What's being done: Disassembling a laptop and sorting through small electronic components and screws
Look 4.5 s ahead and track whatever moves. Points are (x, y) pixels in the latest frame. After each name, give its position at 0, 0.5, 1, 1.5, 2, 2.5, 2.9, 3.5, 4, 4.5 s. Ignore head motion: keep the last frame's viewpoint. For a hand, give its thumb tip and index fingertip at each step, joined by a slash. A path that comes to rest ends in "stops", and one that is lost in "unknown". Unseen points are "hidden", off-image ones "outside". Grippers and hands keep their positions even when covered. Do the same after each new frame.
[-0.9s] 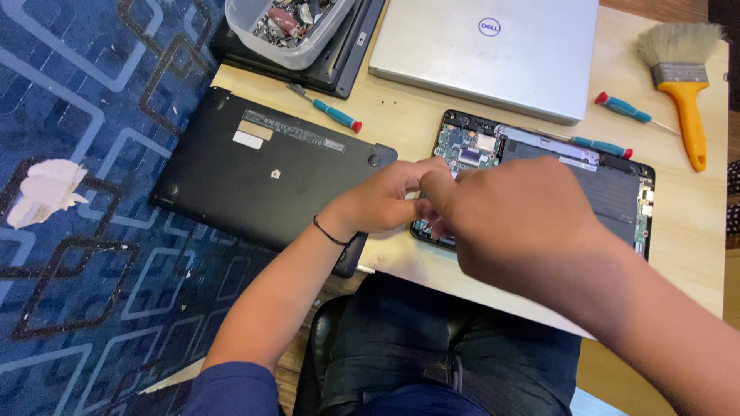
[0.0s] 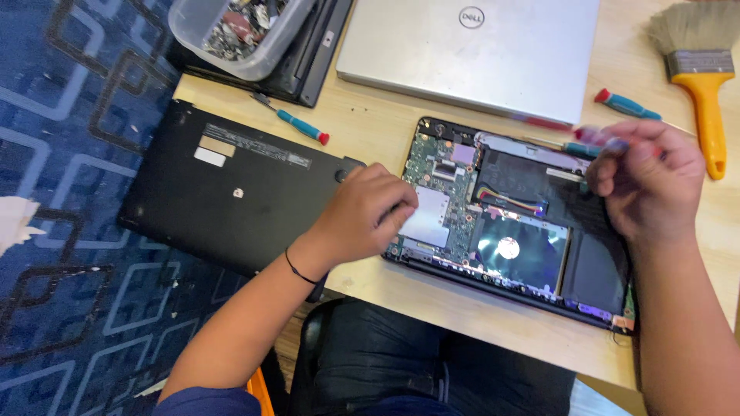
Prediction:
red-handled screwdriver: (599, 138) (597, 133) (618, 115) (607, 117) stops
left hand: (409, 210)/(410, 211) (414, 209)/(415, 213) (424, 152)/(441, 147) (481, 210)/(484, 191) (471, 195)/(482, 195) (479, 205)/(485, 197) (478, 205)/(486, 196) (480, 204)/(486, 207) (473, 205)/(480, 209) (471, 210)/(482, 204)
right hand: (635, 151)/(613, 135) (642, 144)/(619, 127) (653, 130)/(646, 114) (623, 146)/(633, 118) (621, 144)/(631, 120) (619, 145)/(629, 122) (619, 146)/(627, 122) (618, 146)/(625, 123) (610, 149)/(618, 124) (614, 146)/(619, 121)

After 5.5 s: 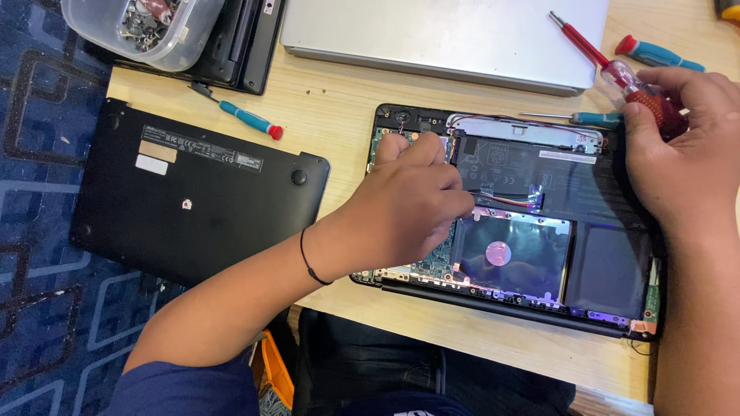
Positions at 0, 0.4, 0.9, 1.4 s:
red-handled screwdriver: (621, 76) (643, 72) (629, 77) (618, 68)
left hand: (433, 206)/(443, 215) (455, 203)/(460, 208) (439, 193)/(460, 202) (451, 191)/(466, 179)
right hand: (635, 109)/(641, 79) (671, 97)/(668, 69) (651, 94)/(648, 70) (643, 102)/(630, 76)

